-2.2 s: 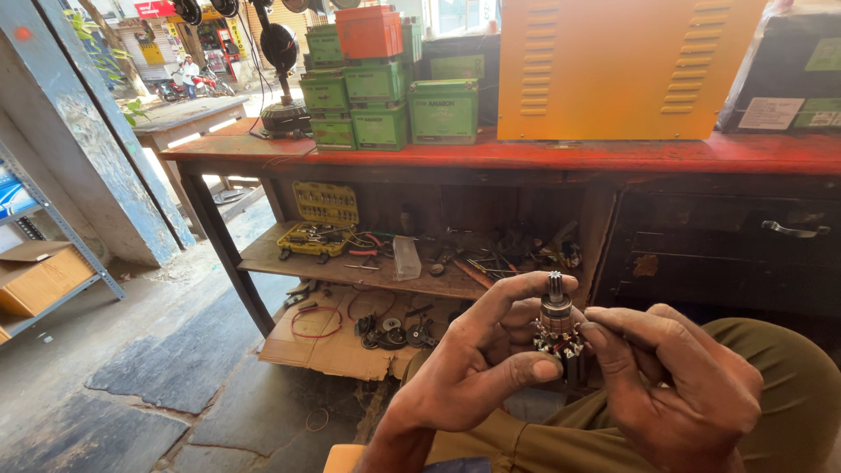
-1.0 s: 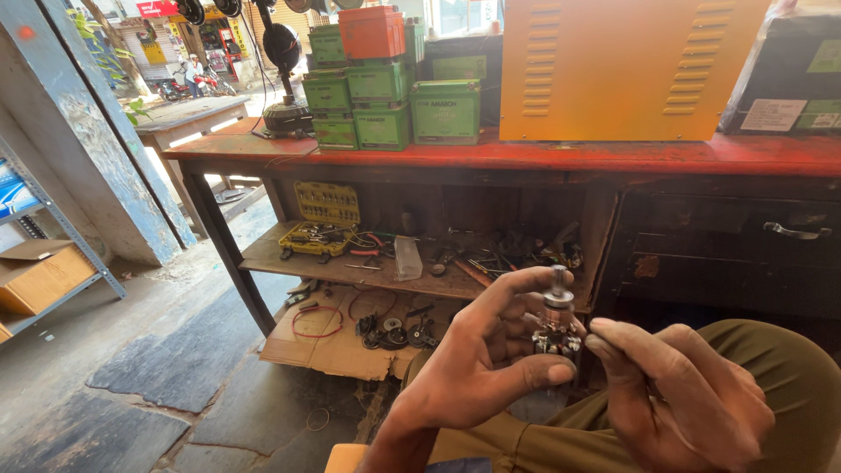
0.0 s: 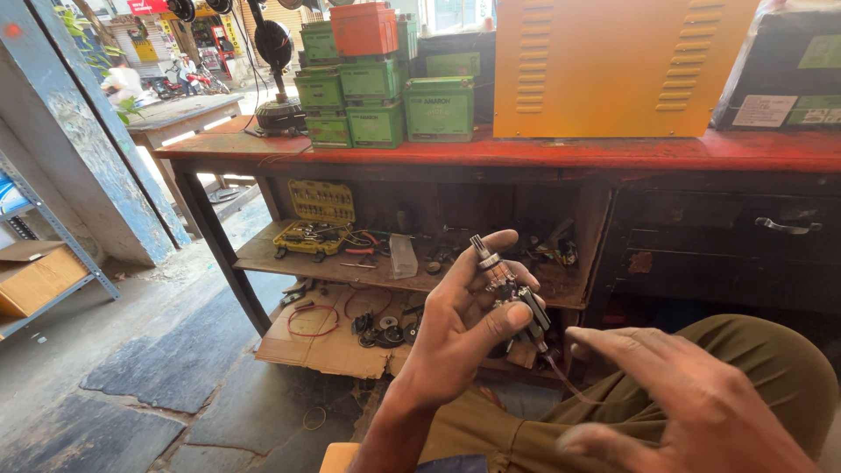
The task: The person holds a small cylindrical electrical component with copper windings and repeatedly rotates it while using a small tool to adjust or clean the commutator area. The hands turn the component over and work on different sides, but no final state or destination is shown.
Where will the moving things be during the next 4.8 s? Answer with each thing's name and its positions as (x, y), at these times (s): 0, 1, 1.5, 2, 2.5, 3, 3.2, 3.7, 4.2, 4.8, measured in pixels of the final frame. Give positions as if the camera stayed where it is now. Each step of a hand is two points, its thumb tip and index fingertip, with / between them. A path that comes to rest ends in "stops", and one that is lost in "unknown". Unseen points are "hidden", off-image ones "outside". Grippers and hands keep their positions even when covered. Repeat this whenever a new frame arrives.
small motor armature with copper windings: (513, 297) (531, 314) (536, 323) (544, 326) (534, 327) (534, 329) (531, 323) (550, 336) (551, 335) (550, 328)
left hand: (526, 310)/(510, 237) (536, 328)/(525, 236) (538, 333)/(539, 245) (537, 323)/(541, 252) (541, 380)/(537, 260) (542, 387)/(530, 252) (537, 370)/(513, 251) (547, 393)/(554, 267) (561, 395)/(557, 276) (556, 371)/(560, 269)
right hand: (577, 431)/(582, 337) (575, 360)/(574, 336) (582, 361)/(580, 339) (572, 351)/(568, 324) (565, 348)/(561, 324) (559, 363)/(554, 337) (558, 344)/(556, 321) (579, 330)/(584, 313) (585, 334)/(587, 318) (587, 321)/(593, 308)

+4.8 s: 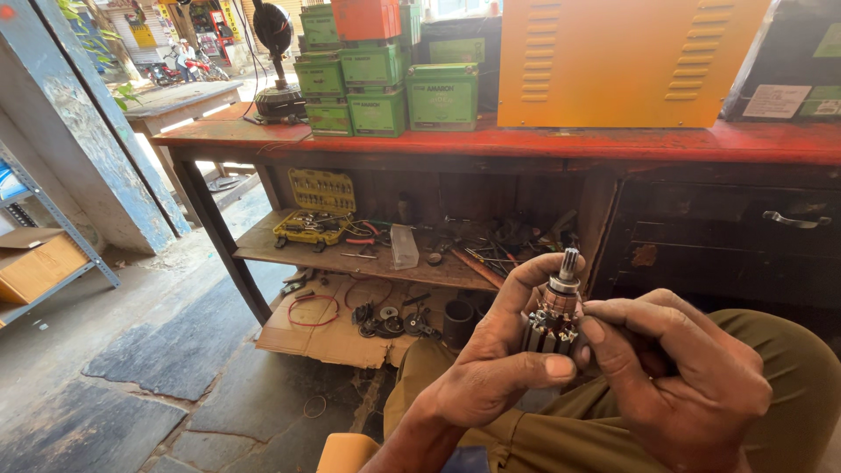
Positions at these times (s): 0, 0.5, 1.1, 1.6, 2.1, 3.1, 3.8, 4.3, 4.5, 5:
small motor armature with copper windings: (556, 319) (556, 322) (539, 309) (549, 323) (560, 326) (518, 317) (516, 335) (533, 325) (540, 323) (527, 312)
left hand: (562, 364)/(566, 258) (548, 362)/(568, 264) (545, 350)/(547, 251) (579, 357)/(580, 272) (567, 377)/(595, 276) (516, 359)/(542, 276) (509, 389)/(543, 325) (529, 368)/(560, 262) (535, 357)/(567, 271) (521, 343)/(541, 266)
right hand: (594, 313)/(601, 299) (592, 311)/(598, 298) (576, 330)/(568, 306) (582, 335)/(583, 319) (599, 313)/(611, 299) (551, 329)/(550, 311) (544, 339)/(546, 327) (571, 312)/(569, 299) (568, 307)/(569, 293) (564, 320)/(558, 301)

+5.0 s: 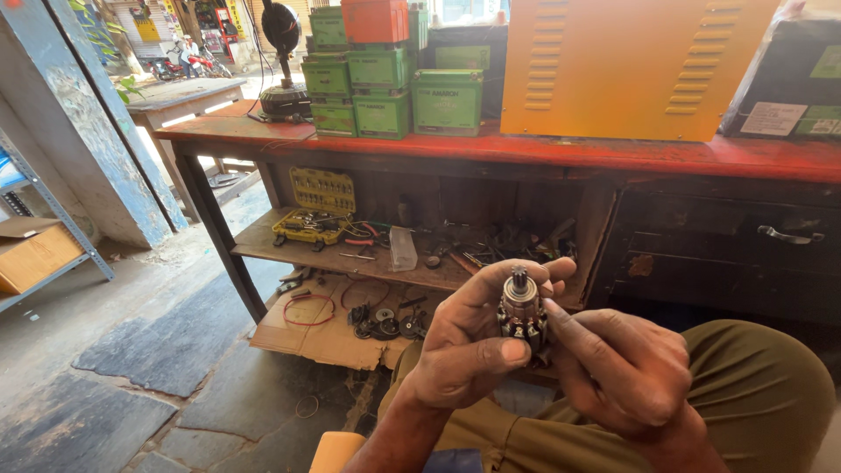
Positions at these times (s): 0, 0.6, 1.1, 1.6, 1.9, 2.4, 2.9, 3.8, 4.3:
small motor armature with copper windings: (522, 315) (500, 279) (508, 280) (529, 301) (537, 304) (557, 325) (552, 328) stops
left hand: (516, 346)/(537, 271) (484, 288)/(502, 228) (513, 292)/(505, 214) (547, 323)/(539, 251) (559, 331)/(550, 257) (580, 374)/(566, 260) (586, 388)/(551, 263) (583, 389)/(549, 262) (578, 383)/(558, 272)
right hand: (559, 325)/(553, 306) (543, 329)/(539, 315) (550, 341)/(551, 327) (565, 335)/(567, 321) (567, 326)/(573, 306) (591, 312)/(603, 298) (589, 318)/(614, 311) (581, 338)/(618, 325) (596, 322)/(625, 308)

